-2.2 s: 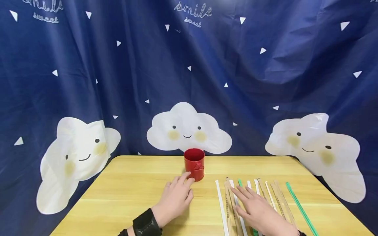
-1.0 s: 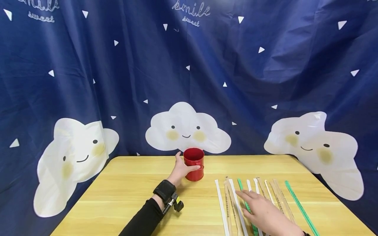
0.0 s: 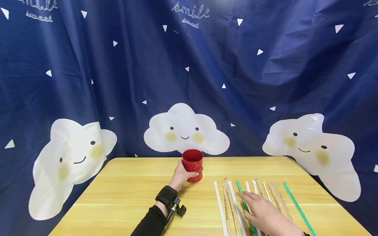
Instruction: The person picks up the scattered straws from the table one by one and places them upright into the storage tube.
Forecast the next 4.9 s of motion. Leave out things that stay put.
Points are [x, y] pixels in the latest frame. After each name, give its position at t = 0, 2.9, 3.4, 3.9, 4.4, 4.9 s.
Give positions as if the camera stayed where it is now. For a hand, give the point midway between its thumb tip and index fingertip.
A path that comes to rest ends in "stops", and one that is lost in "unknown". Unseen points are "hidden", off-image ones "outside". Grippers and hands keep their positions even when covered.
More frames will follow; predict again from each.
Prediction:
brown paper-wrapped straw: [282, 202] [293, 203] [273, 180] [248, 158] [239, 138] [219, 133]
right hand: [239, 205] [296, 204] [279, 186] [252, 162] [236, 146] [218, 137]

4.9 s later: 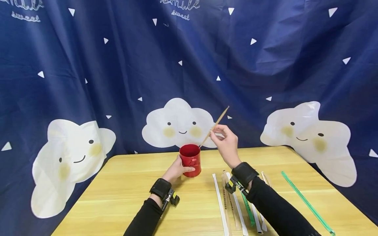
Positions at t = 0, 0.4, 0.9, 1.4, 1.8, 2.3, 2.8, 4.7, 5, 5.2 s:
brown paper-wrapped straw: [214, 127] [198, 133] [192, 140] [191, 143] [182, 149] stops
green wrapped straw: [306, 201] [306, 201] [306, 201] [306, 201] [306, 201] [306, 201] hidden [291, 188] [293, 188] [293, 190]
right hand: [212, 131] [198, 136] [193, 144] [192, 146] [192, 144] [206, 149] [245, 159] [300, 198] [303, 196] [304, 197]

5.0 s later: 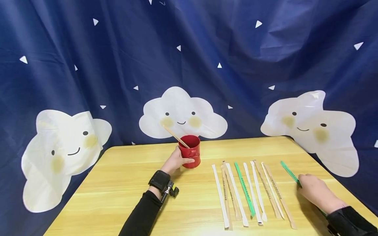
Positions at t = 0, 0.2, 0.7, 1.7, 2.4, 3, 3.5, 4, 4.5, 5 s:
green wrapped straw: [303, 186] [303, 188] [302, 188] [301, 187] [291, 175] [267, 168] [248, 157] [221, 141] [206, 130] [199, 119]
right hand: [304, 188] [305, 189] [305, 188] [303, 189] [293, 179] [270, 170] [249, 158] [224, 143] [209, 132] [200, 123]

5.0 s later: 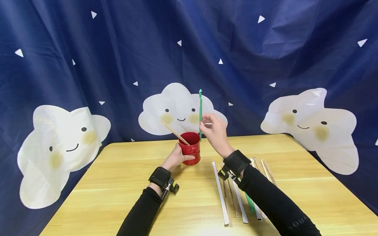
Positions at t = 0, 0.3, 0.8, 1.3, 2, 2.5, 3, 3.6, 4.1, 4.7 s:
green wrapped straw: [201, 116] [197, 114] [196, 122] [188, 132] stops
right hand: [201, 120] [197, 118] [196, 122] [192, 124] [206, 134] [236, 150] [265, 165] [278, 181] [280, 181] [278, 179]

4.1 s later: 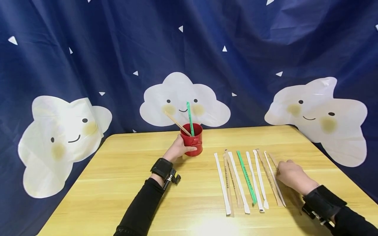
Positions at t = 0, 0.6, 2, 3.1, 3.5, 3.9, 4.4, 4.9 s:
brown paper-wrapped straw: [282, 180] [283, 177] [266, 155] [233, 128] [223, 123] [215, 119] [204, 112] [193, 118]
right hand: [283, 175] [282, 172] [267, 156] [236, 129] [226, 124] [218, 120] [205, 111] [195, 116]

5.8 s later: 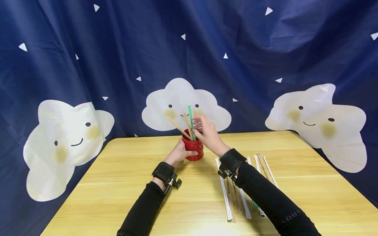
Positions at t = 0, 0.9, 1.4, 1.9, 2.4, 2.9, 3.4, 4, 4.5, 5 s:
white paper-wrapped straw: [271, 175] [271, 175] [271, 175] [269, 178] [268, 180] [272, 177] [274, 178] [274, 169] [268, 166] [253, 162]
right hand: [194, 124] [218, 136] [231, 156] [259, 166] [272, 180] [275, 176] [276, 175] [275, 171] [269, 167] [257, 161]

